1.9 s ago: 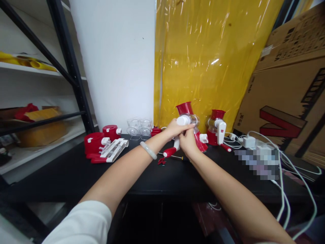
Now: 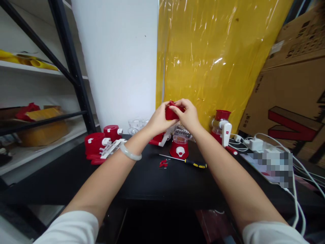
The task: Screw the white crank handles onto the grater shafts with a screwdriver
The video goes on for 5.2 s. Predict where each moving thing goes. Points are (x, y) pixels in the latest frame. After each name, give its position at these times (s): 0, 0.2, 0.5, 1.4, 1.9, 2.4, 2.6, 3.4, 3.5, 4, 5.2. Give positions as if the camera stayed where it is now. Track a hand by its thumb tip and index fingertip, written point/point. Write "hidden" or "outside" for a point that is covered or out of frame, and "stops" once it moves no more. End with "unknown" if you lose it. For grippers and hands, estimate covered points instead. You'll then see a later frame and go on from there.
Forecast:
red food pusher: (173, 112) (166, 112) (164, 113) (161, 125) stops
white crank handle with red grip: (165, 137) (165, 137) (165, 137) (165, 137) (165, 137) (168, 135) (170, 132) (168, 132) (168, 132) (169, 130) (170, 130)
left hand: (177, 120)/(173, 104) (167, 117)/(166, 110) (168, 118)/(163, 108) (166, 125)/(158, 119) (164, 129)/(160, 122) (171, 121)/(170, 122) (172, 127)/(171, 127) (172, 131)/(169, 127) (172, 131)/(169, 127) (172, 131)/(170, 127) (170, 133)/(173, 127)
right hand: (172, 106)/(173, 108) (165, 112)/(163, 112) (171, 113)/(166, 108) (196, 124)/(193, 125) (195, 124)/(193, 126) (197, 122)/(192, 131) (194, 124)/(190, 129) (188, 133)/(185, 131) stops

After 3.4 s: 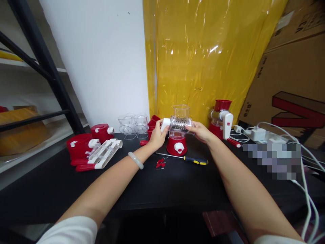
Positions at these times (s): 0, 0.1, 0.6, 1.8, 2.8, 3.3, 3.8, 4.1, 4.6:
white crank handle with red grip: (163, 127) (163, 127) (164, 126) (166, 126) (165, 125) (165, 125) (165, 126) (162, 137) (161, 140)
left hand: (168, 126)/(165, 122) (167, 126)/(164, 122) (168, 126)/(165, 122) (166, 128)/(168, 121) (165, 130)/(165, 122) (165, 130)/(165, 122) (168, 129)/(165, 122) (172, 116)/(166, 121) (166, 118)/(164, 123)

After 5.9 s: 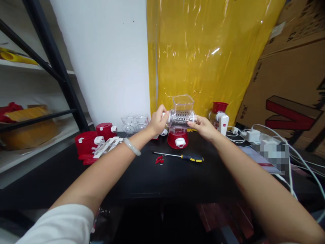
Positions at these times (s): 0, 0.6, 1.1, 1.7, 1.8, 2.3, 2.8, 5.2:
clear plastic grater housing: (182, 113) (179, 122) (182, 122) (182, 122) (182, 122) (182, 122) (189, 118) (187, 121)
white crank handle with red grip: (160, 130) (161, 137) (161, 135) (160, 136) (160, 136) (160, 136) (137, 116) (147, 146)
metal grater drum: (182, 117) (178, 123) (181, 125) (181, 125) (181, 125) (180, 125) (188, 121) (186, 128)
left hand: (168, 113)/(166, 117) (167, 119)/(166, 122) (172, 119)/(169, 122) (169, 120)/(168, 122) (169, 120)/(168, 122) (170, 119)/(168, 122) (133, 95)/(136, 106) (152, 152)/(151, 144)
right hand: (187, 123)/(184, 120) (182, 125)/(178, 123) (185, 125)/(181, 124) (185, 125)/(181, 125) (185, 126)/(181, 125) (185, 125)/(181, 125) (195, 124)/(192, 125) (183, 130)/(185, 127)

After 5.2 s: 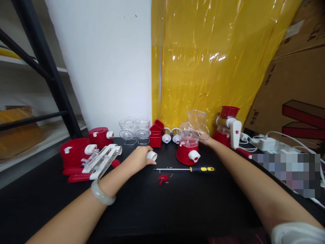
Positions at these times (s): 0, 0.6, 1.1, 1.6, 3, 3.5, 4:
white crank handle with red grip: (149, 157) (149, 156) (149, 156) (140, 163) stops
left hand: (155, 164)/(153, 153) (153, 163)/(153, 153) (157, 159)/(153, 153) (182, 156)/(179, 142) (191, 157)/(183, 151) (188, 152)/(182, 143) (206, 169)/(184, 142)
right hand: (190, 136)/(191, 133) (187, 139)/(187, 133) (188, 141)/(188, 135) (209, 106)/(202, 107) (187, 116)/(193, 111) (188, 116)/(194, 110) (188, 114)/(197, 110)

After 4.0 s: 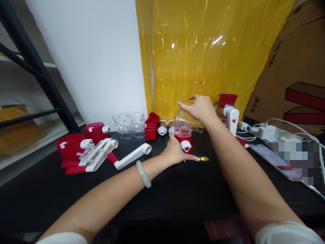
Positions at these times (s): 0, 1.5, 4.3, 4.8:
red grater base: (184, 144) (184, 142) (91, 119) (92, 120)
clear plastic grater housing: (187, 119) (184, 118) (185, 129) (186, 128)
left hand: (198, 160)/(178, 134) (195, 151)/(176, 139) (89, 125)/(89, 111) unknown
right hand: (179, 104)/(190, 100) (180, 108)/(185, 98) (182, 120)/(180, 109) (182, 119)/(181, 108)

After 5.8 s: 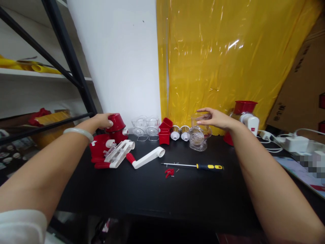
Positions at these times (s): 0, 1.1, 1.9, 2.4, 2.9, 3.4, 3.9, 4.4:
clear plastic grater housing: (200, 134) (200, 134) (215, 137) (214, 135) stops
white crank handle with red grip: (148, 158) (148, 158) (148, 158) (148, 158) (148, 158) (149, 155) (146, 156) (137, 145)
black and yellow screwdriver: (198, 166) (198, 166) (198, 166) (198, 166) (198, 166) (198, 166) (198, 165) (199, 142)
left hand: (114, 127)/(113, 115) (114, 122)/(108, 111) (160, 145)/(155, 146) (160, 146)/(156, 150) (153, 141)/(153, 144) (148, 140)/(149, 141) (160, 156)/(156, 152) (154, 141)/(151, 142)
right hand: (197, 123)/(195, 112) (196, 125)/(194, 113) (210, 127)/(212, 122) (212, 130)/(212, 120) (211, 131)/(212, 118) (204, 119)/(202, 107) (210, 177)/(209, 164) (206, 142)/(211, 143)

